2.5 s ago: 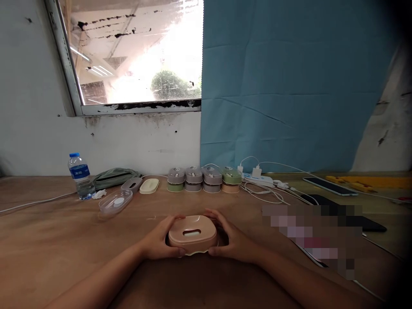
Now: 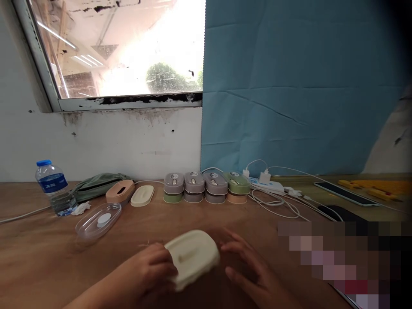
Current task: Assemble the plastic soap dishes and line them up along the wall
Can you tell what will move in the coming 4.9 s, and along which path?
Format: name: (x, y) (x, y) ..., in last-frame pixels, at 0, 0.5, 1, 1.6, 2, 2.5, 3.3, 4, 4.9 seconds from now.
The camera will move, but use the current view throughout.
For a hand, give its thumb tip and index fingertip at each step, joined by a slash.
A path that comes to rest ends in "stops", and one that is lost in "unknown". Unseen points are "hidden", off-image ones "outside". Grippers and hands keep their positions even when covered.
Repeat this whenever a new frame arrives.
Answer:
cream soap dish base: (191, 257) (142, 186) (143, 191) stops
gray slotted soap dish shell: (173, 186) (173, 186) (173, 186) (173, 186) (173, 184) (189, 235) (195, 280) stops
clear plastic lid: (174, 179) (174, 179) (174, 179) (174, 179) (173, 177) (188, 224) (194, 266) (168, 237) (174, 240)
left hand: (171, 286)/(177, 283) (147, 193)/(146, 193) (146, 198)/(145, 198) (159, 197)/(153, 185) (180, 189)/(169, 178) (181, 262)/(174, 226) outside/(179, 261) (149, 220)/(154, 233) (160, 256)/(166, 256)
right hand: (228, 270)/(223, 254) (235, 267)/(235, 271) (238, 273)/(232, 274) (238, 273)/(232, 274) (239, 274)/(231, 275) (236, 262)/(233, 233) outside/(206, 236) outside/(205, 231) outside/(207, 270)

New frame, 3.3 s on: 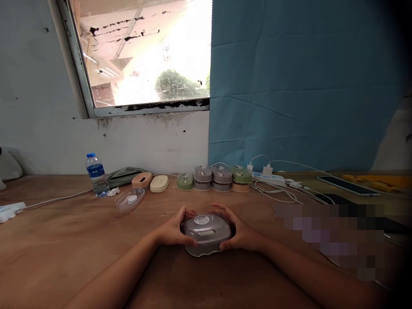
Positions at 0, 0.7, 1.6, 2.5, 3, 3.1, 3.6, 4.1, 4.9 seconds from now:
gray slotted soap dish shell: (206, 234) (205, 236) (206, 237) (206, 237) (206, 237) (207, 237) (209, 230) (209, 217) (225, 197)
clear plastic lid: (205, 225) (184, 210) (189, 210) (132, 198) stops
cream soap dish base: hidden hidden hidden hidden hidden hidden hidden (211, 244) (196, 213)
left hand: (195, 245)/(195, 219) (171, 195)/(174, 206) (180, 219)/(184, 221) (131, 202)/(131, 202) (134, 202)/(131, 203) (135, 201)/(133, 199) (203, 257)/(206, 214) (202, 247)/(193, 199) (189, 224)/(189, 222)
right hand: (225, 252)/(214, 205) (223, 255)/(213, 203) (223, 259)/(214, 226) (222, 259)/(213, 232) (222, 258)/(212, 230) (223, 259)/(212, 228) (219, 250)/(215, 216) (217, 235)/(213, 206) (226, 205)/(230, 195)

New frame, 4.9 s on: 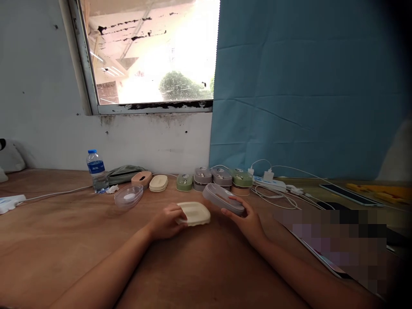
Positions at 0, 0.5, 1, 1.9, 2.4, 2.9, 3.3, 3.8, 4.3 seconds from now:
gray slotted soap dish shell: (223, 199) (220, 201) (217, 206) (217, 205) (216, 205) (220, 202) (162, 164) (144, 172) (143, 172)
cream soap dish base: (194, 214) (161, 175) (160, 179) stops
left hand: (186, 224)/(186, 222) (165, 182)/(167, 183) (165, 180)/(164, 180) (164, 187)/(164, 181) (168, 186)/(166, 178) (209, 200)/(212, 194) (163, 173)/(161, 170) (145, 176)/(143, 175) (147, 178)/(145, 176)
right hand: (225, 208)/(229, 198) (220, 212)/(225, 202) (219, 215)/(224, 210) (218, 216)/(223, 211) (219, 215)/(224, 207) (231, 207)/(229, 201) (223, 217)/(219, 209) (219, 219)/(219, 220) (219, 217)/(220, 220)

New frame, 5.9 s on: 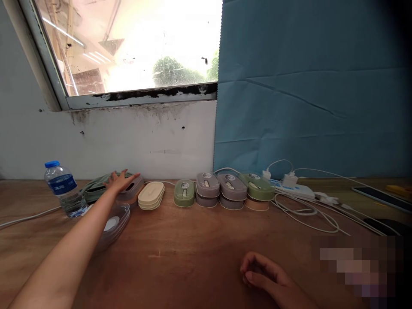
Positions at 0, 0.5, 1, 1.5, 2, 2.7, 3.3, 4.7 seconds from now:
green slotted soap dish shell: (184, 195) (188, 192) (187, 217) outside outside outside stops
clear plastic lid: (184, 188) (186, 186) (185, 207) (221, 299) (211, 287) (175, 254) (176, 270) (105, 229)
right hand: (243, 272)/(246, 275) (245, 273)/(247, 275) (249, 273)/(250, 275) (247, 289)/(241, 267) outside/(232, 252) outside/(230, 298) stops

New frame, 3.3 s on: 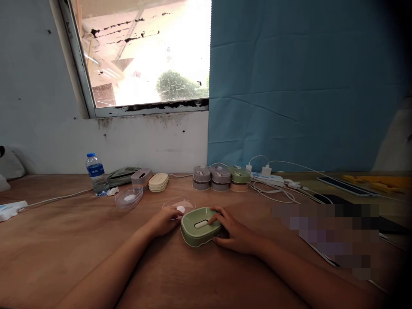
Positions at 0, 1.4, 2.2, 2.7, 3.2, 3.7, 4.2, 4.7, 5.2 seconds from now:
green slotted soap dish shell: (201, 226) (201, 226) (199, 224) (202, 213) (201, 214) (209, 200) (207, 205) (172, 201) (152, 197)
clear plastic lid: (178, 209) (132, 193) stops
cream soap dish base: hidden hidden hidden hidden hidden (207, 223) (212, 230) (211, 224) (212, 225)
left hand: (182, 220)/(187, 218) (136, 196)/(138, 191) (163, 200)/(164, 194) (199, 229)/(190, 201) unknown
right hand: (216, 240)/(210, 225) (217, 240)/(210, 225) (214, 235)/(212, 226) (213, 225)/(216, 219) (213, 227)/(216, 220) (218, 211)/(221, 209) (218, 215)/(218, 209) (221, 213)/(218, 203) (222, 216)/(218, 212)

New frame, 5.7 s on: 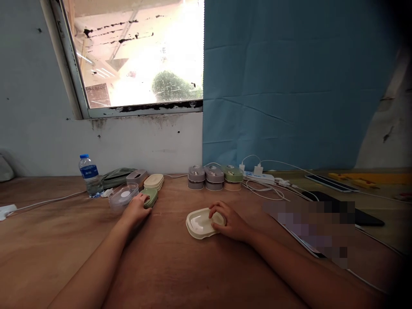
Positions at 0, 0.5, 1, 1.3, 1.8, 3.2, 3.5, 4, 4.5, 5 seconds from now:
cream soap dish base: (205, 222) (207, 219) (160, 174) (158, 178) (153, 179) stops
gray soap dish with cream base: (196, 176) (196, 176) (196, 176) (196, 176) (196, 176) (202, 227) stops
clear plastic lid: (196, 171) (196, 171) (196, 171) (196, 171) (196, 171) (201, 218) (202, 203) (215, 208) (158, 176) (123, 188)
left hand: (151, 207)/(152, 201) (199, 232)/(203, 232) (161, 177)/(159, 179) (157, 179)/(156, 181) (194, 176)/(183, 165) (192, 246)/(190, 203) (190, 221)/(187, 201) (191, 230)/(205, 232) (155, 192)/(160, 186) (126, 193)/(128, 191)
right hand: (215, 222)/(211, 219) (220, 207)/(220, 208) (219, 217)/(217, 216) (219, 219)/(217, 218) (220, 222)/(213, 213) (214, 238)/(207, 206) (217, 215)/(213, 195) (225, 193)/(221, 207) (234, 194)/(227, 202) (226, 201)/(223, 210)

